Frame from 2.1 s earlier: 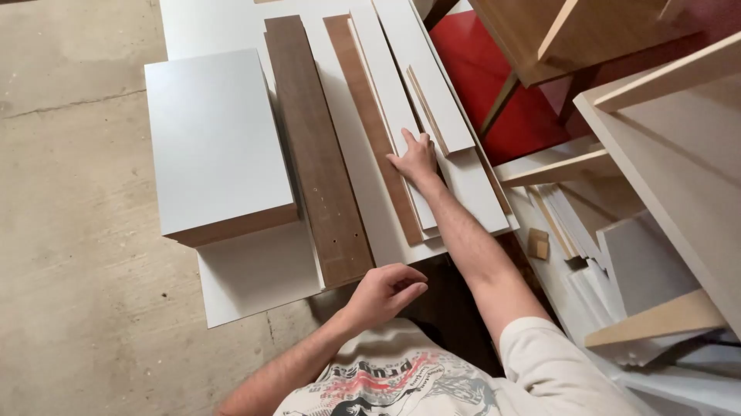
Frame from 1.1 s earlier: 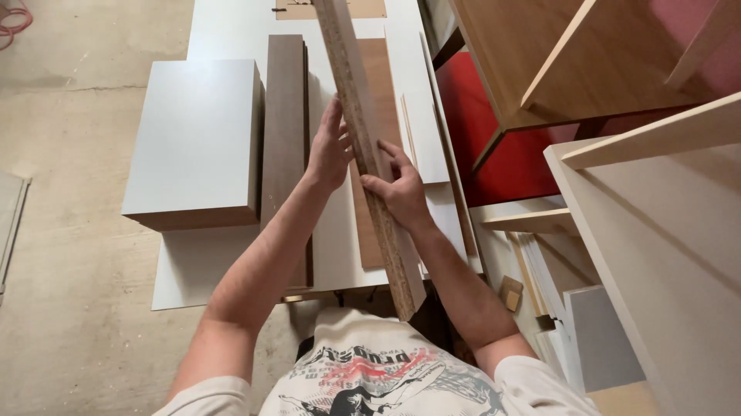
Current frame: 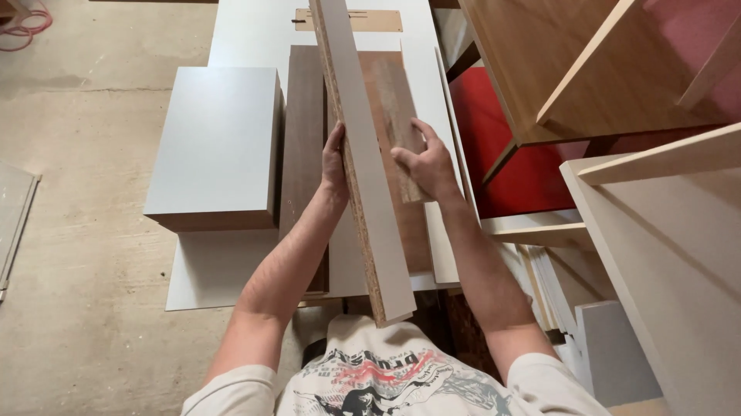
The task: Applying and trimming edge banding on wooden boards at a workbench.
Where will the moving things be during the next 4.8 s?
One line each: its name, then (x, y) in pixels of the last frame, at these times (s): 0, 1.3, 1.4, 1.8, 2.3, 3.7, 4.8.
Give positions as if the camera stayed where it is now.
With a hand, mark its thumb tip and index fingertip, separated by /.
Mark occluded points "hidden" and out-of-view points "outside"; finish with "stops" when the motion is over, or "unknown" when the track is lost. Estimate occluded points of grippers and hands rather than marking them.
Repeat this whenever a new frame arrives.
long narrow white board: (364, 162) (404, 252) (402, 251) (390, 250) (396, 249) outside outside
long wide white board: (438, 150) (438, 150) (438, 150) (443, 161) (453, 156) outside outside
short white board: (402, 127) (394, 160) (394, 161) (388, 159) (387, 160) outside outside
left hand: (340, 124)/(362, 124) (392, 140)/(392, 152) (393, 142)/(394, 154) (394, 140)/(388, 149) (394, 140)/(392, 150) outside outside
right hand: (390, 152)/(413, 119) (388, 166)/(399, 156) (386, 153)/(395, 153) (410, 185)/(460, 170) (429, 180)/(463, 163) outside outside

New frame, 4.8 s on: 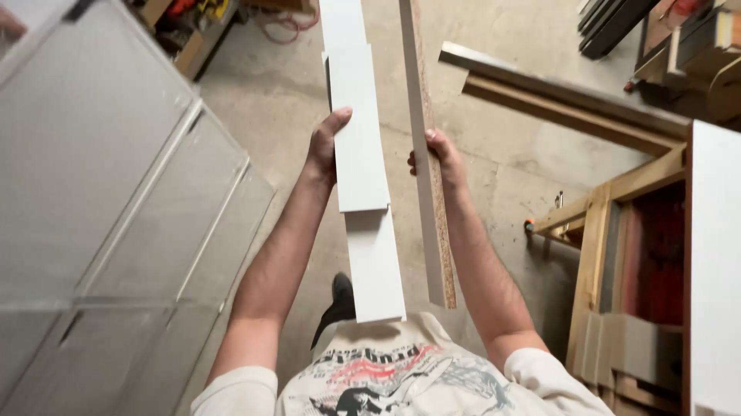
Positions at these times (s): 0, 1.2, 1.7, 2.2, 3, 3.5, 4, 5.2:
long narrow white board: (369, 237) outside outside outside outside outside outside outside
long wide white board: (427, 150) outside outside outside outside outside outside outside
short white board: (358, 127) outside outside outside outside outside outside outside
left hand: (362, 110)/(370, 112) outside outside outside outside outside outside outside
right hand: (426, 131)/(422, 139) outside outside outside outside outside outside outside

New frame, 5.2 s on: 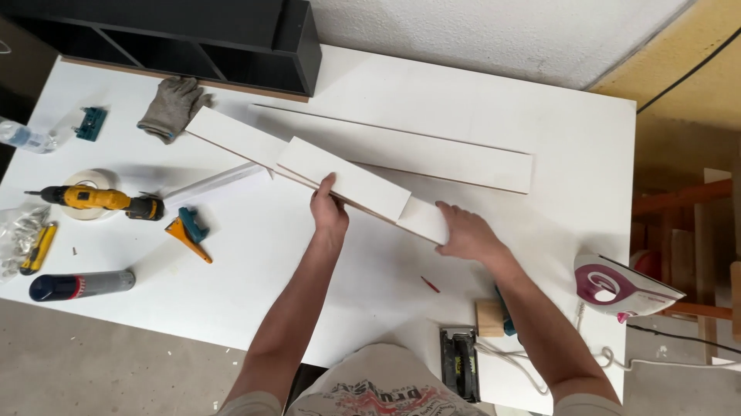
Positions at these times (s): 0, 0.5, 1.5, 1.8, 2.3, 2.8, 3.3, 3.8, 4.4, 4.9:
long narrow white board: (417, 217) (368, 150) (380, 143) (380, 143) (380, 143) (382, 143) (369, 163) (340, 249) stops
long narrow white board: (336, 194) (363, 156) (380, 150) stops
short white board: (345, 178) (394, 142) (405, 142) (389, 194) (386, 197) (379, 196) stops
short white board: (336, 191) (392, 154) (401, 148) (401, 148) (401, 148) (400, 143) (398, 164) (358, 247) (350, 286) (344, 287)
left hand: (335, 171)/(329, 178) (386, 142)/(383, 147) (364, 156)/(370, 128) (346, 207)/(354, 178) (351, 208)/(357, 180) (362, 157)/(367, 128) (355, 179)/(362, 148) (321, 264)/(325, 235) (323, 305)/(321, 269) (326, 339)/(316, 295)
right hand: (437, 252)/(437, 205) (483, 185)/(483, 150) (436, 169)/(437, 135) (425, 220)/(425, 188) (419, 219)/(419, 189) (429, 170)/(436, 139) (435, 192)/(439, 160) (396, 260)/(392, 233) (380, 305)/(383, 270) (321, 297)/(287, 303)

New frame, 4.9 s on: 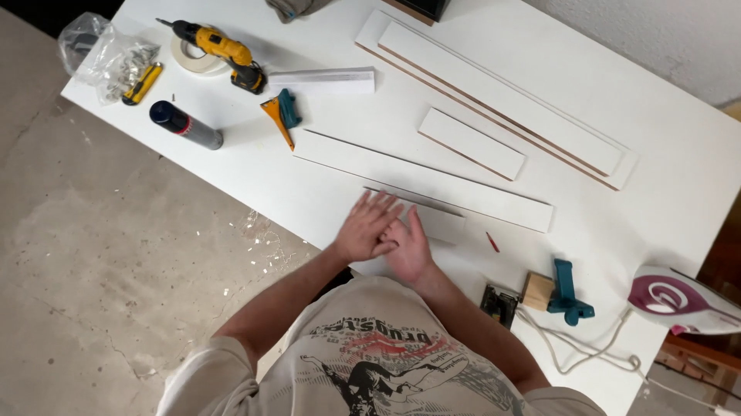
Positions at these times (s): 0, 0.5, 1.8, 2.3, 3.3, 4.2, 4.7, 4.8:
roll of white edge banding: (199, 52) (199, 52) hidden (380, 232) (335, 198) (310, 180) stops
left hand: (400, 248)/(403, 206) (152, 79)/(149, 72) unknown
right hand: (412, 208)/(371, 205) (359, 229)/(365, 242) (350, 236)/(351, 243) (417, 244)/(409, 234) (460, 220)/(461, 222) stops

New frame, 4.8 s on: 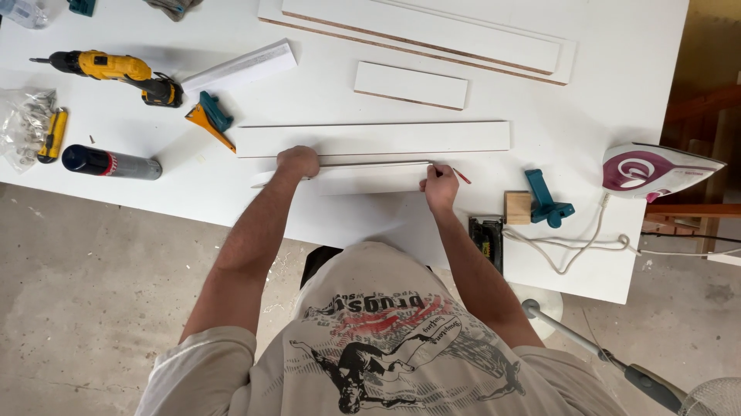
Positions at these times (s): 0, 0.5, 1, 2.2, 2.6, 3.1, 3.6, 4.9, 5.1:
roll of white edge banding: (267, 179) (266, 171) (262, 181) (307, 201) (288, 177) (263, 179) (264, 182) (229, 198) (202, 198)
short edge banding strip: hidden (326, 207) (366, 154) (295, 88) stops
short edge banding strip: hidden hidden hidden hidden hidden hidden hidden (313, 174) (317, 151)
left hand: (308, 169)/(307, 172) (307, 157)/(306, 168) (279, 187)/(285, 186) (324, 200)/(326, 194) (302, 180)/(298, 180) (304, 173)/(303, 174) (305, 171)/(303, 174) (241, 207)/(244, 207) (223, 201)/(226, 200)
right hand: (432, 167)/(431, 169) (343, 246)/(344, 246) (438, 125)/(441, 132) (361, 192)/(361, 195) (426, 170)/(427, 172) (428, 167)/(428, 170) (428, 167)/(428, 169) (359, 141)/(361, 144) (376, 105)/(378, 111)

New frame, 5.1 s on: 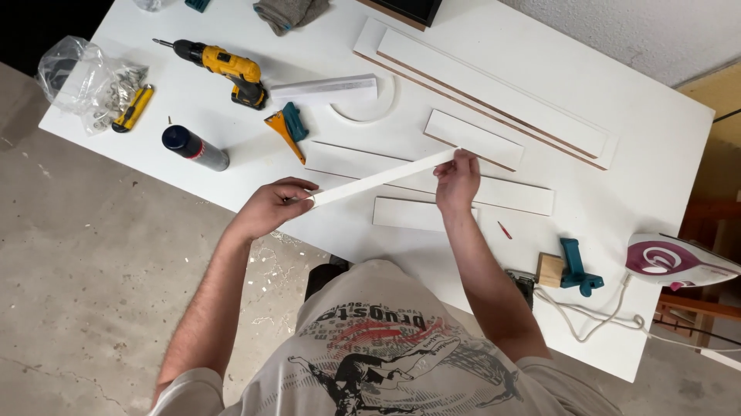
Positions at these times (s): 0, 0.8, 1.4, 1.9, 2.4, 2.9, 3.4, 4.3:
short white board: (475, 139) (475, 139) (476, 136) (470, 146) (446, 138) (452, 133) stops
roll of white edge banding: (293, 199) (337, 195) (371, 200) (333, 211) (337, 221) (370, 201) (301, 177) (250, 143)
short edge banding strip: (384, 177) (368, 91) stops
left hand: (312, 206)/(312, 205) (355, 201)/(357, 193) (394, 194)/(388, 190) (351, 194)/(347, 193) (357, 205)/(354, 203) (388, 197)/(381, 194) (334, 172)/(326, 176) (296, 151)/(282, 147)
right hand: (455, 150)/(456, 155) (358, 200)/(358, 196) (465, 158)/(469, 140) (464, 164)/(471, 134) (442, 156)/(448, 126) (396, 199)/(394, 200) (548, 197)/(544, 200) (551, 198)/(550, 201)

